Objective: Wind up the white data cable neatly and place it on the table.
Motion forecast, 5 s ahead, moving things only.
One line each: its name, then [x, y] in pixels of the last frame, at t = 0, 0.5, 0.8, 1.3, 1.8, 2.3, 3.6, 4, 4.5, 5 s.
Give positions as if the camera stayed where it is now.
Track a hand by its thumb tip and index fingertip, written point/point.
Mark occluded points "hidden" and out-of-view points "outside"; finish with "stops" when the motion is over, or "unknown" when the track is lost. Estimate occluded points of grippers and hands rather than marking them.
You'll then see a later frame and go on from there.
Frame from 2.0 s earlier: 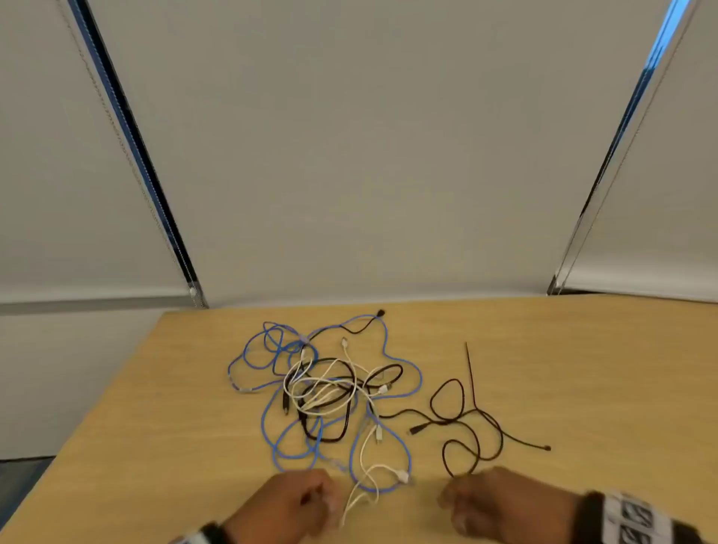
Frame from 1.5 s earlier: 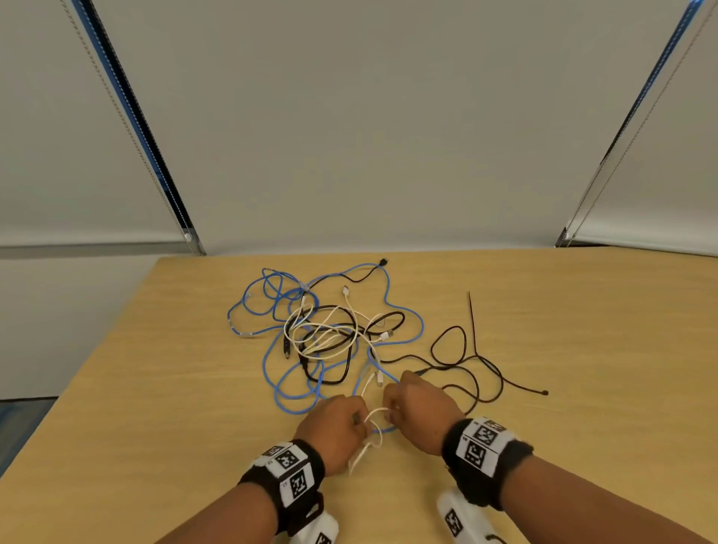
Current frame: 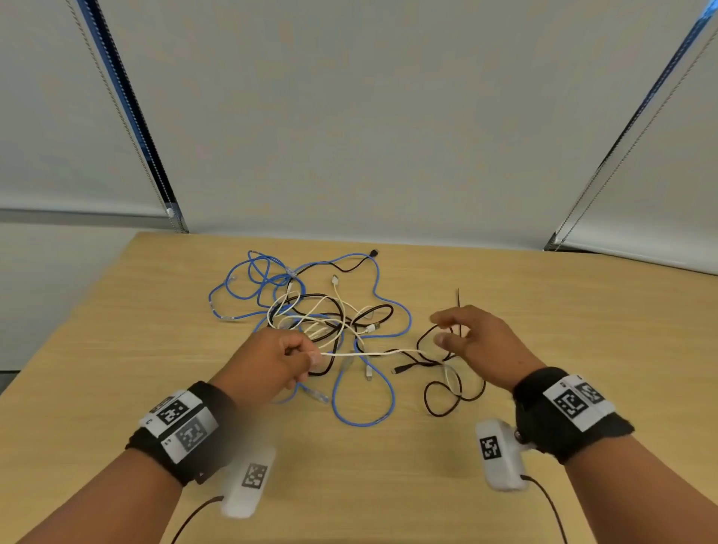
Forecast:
short white USB cable: [376, 353] [367, 335] [345, 328] [385, 329] [356, 324] [382, 348] [367, 352] [369, 351] [378, 349] [374, 353]
left hand: [318, 357]/[317, 368] [345, 336]/[340, 355] [304, 280]/[311, 283] [369, 336]/[382, 348] [329, 283]/[336, 291] [367, 344]/[383, 366] [353, 343]/[366, 349] [351, 335]/[365, 339] [362, 340]/[371, 340] [364, 348]/[368, 337]
right hand: [435, 336]/[428, 323] [385, 334]/[382, 343] [366, 374]/[365, 387] [401, 311]/[396, 318] [376, 383]/[361, 382] [402, 328]/[391, 335] [368, 363]/[378, 368] [390, 354]/[393, 359] [399, 341]/[399, 337] [382, 353]/[387, 357]

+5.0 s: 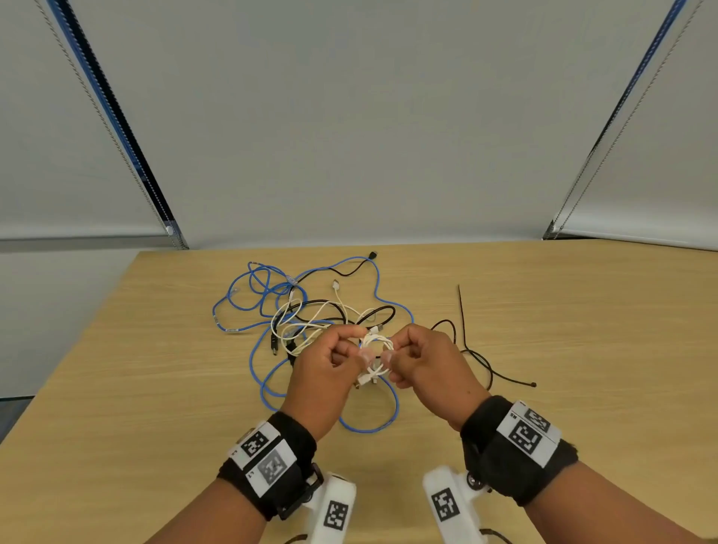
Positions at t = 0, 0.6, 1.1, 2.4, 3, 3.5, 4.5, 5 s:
short white USB cable: [376, 356] [279, 392] [198, 403] [185, 405] stops
long cream-white USB cable: [316, 319] [316, 319] [289, 327] [385, 327] [350, 309] [324, 290] [361, 310] [330, 316]
left hand: [367, 350]/[369, 340] [270, 386]/[279, 382] [193, 391]/[200, 385] [338, 320]/[343, 324] [290, 333]/[299, 340] [230, 294]/[235, 303] [325, 308]/[340, 317] [302, 262]/[310, 285]
right hand: [385, 354]/[390, 358] [330, 370]/[331, 380] [311, 324]/[307, 331] [387, 303]/[379, 280] [407, 274]/[401, 279] [409, 285]/[409, 298] [384, 314]/[383, 321] [375, 321]/[365, 326]

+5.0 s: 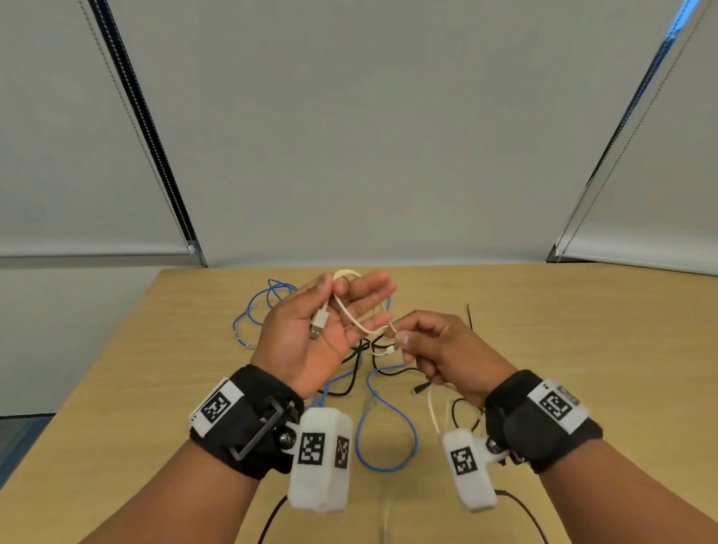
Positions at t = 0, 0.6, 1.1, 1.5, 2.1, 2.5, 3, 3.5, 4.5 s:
long cream-white USB cable: [365, 323] [399, 318] [374, 312] [347, 338] [357, 338] [318, 327] [386, 312] [376, 335] [360, 321]
left hand: [336, 275]/[345, 295] [359, 320]/[359, 339] [303, 288]/[299, 303] [307, 301]/[309, 319] [346, 307]/[356, 327] [280, 266]/[294, 268] [373, 316]/[385, 336] [359, 314]/[369, 327] [346, 309]/[363, 315]
right hand: [398, 332]/[389, 336] [409, 328]/[412, 335] [438, 336]/[435, 341] [431, 295]/[430, 271] [381, 320]/[379, 325] [359, 380]/[346, 379] [400, 298]/[389, 302] [390, 331]/[383, 325] [363, 337]/[353, 335]

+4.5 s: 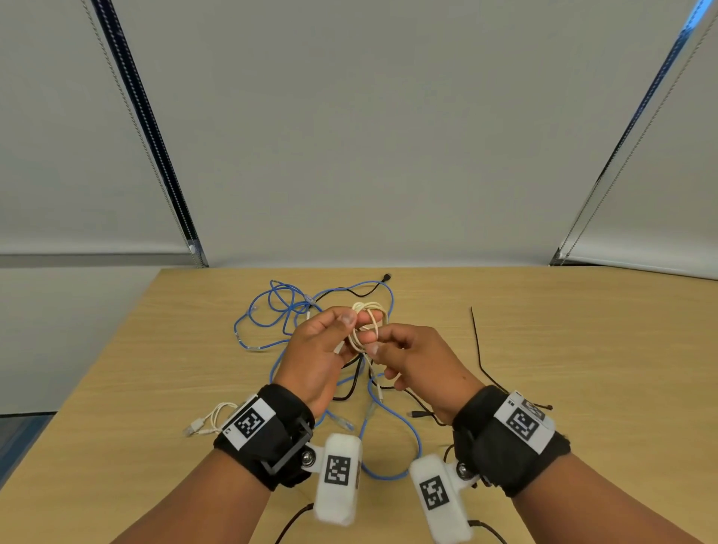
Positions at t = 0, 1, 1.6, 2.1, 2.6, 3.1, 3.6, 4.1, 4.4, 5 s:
long cream-white USB cable: [367, 328] [361, 327] [358, 333] [372, 365] [372, 356] [381, 359] [369, 340] [359, 346] [357, 364] [260, 394]
left hand: [352, 315]/[370, 322] [335, 317]/[348, 324] [336, 315]/[349, 322] [364, 336]/[377, 353] [359, 329]/[372, 354] [369, 347]/[376, 361] [351, 325]/[364, 335] [343, 342]/[348, 324] [344, 353]/[356, 355] [250, 382]/[257, 378]
right hand: [369, 344]/[359, 341] [396, 329]/[391, 338] [378, 339]/[373, 339] [375, 346]/[369, 341] [380, 316]/[383, 320] [393, 312]/[396, 313] [369, 360]/[372, 344] [393, 326]/[383, 338] [382, 348]/[375, 351] [329, 354]/[327, 363]

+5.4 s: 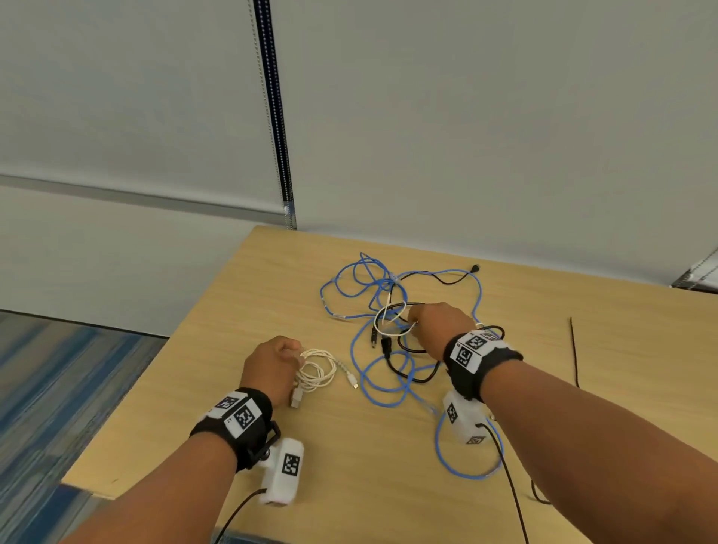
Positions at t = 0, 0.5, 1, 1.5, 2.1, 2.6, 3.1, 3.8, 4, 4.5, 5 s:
long cream-white USB cable: [315, 370] [329, 371] [349, 373] [382, 376] stops
white USB cable: [396, 321] [476, 275] [534, 304] [567, 305] [597, 296] [589, 355] [627, 325] [623, 340] [629, 347] [581, 364] [641, 372]
left hand: [293, 359]/[302, 350] [430, 290]/[435, 295] [427, 316]/[431, 336] [459, 318]/[466, 336] [466, 310]/[473, 329] [492, 319]/[508, 336] [495, 280]/[502, 308] [503, 322]/[513, 352] [508, 316]/[512, 347] [462, 280]/[473, 297] [524, 347]/[527, 365]
right hand: [421, 324]/[412, 322] [475, 271]/[471, 276] [579, 285]/[572, 274] [535, 291]/[527, 301] [586, 285]/[579, 287] [500, 352]/[508, 370] [539, 317]/[543, 322] [533, 309]/[534, 314] [535, 312]/[537, 313] [505, 376]/[495, 384] [541, 335]/[531, 342]

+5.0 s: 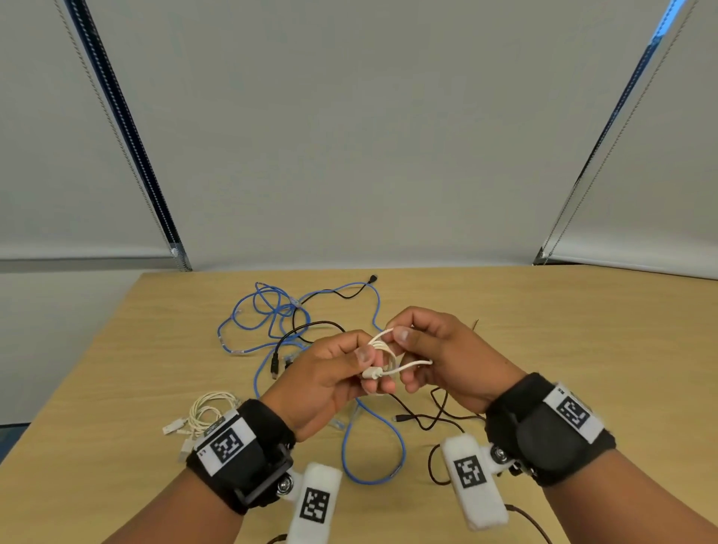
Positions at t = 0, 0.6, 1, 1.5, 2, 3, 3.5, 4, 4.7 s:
white USB cable: [385, 354] [353, 343] [356, 343] [342, 345] [354, 347] [342, 348] [363, 383] [360, 376] [353, 374]
left hand: [374, 347]/[378, 362] [339, 327]/[353, 334] [342, 327]/[357, 331] [322, 333]/[338, 338] [332, 336]/[346, 336] [330, 322]/[342, 330] [362, 370]/[377, 381] [363, 362]/[366, 341] [348, 352]/[349, 365]
right hand: [394, 333]/[385, 341] [393, 341]/[390, 336] [368, 354]/[365, 362] [381, 364]/[380, 372] [385, 359]/[378, 358] [341, 394]/[353, 390] [367, 341]/[376, 349] [366, 347]/[360, 353] [358, 372]/[360, 358]

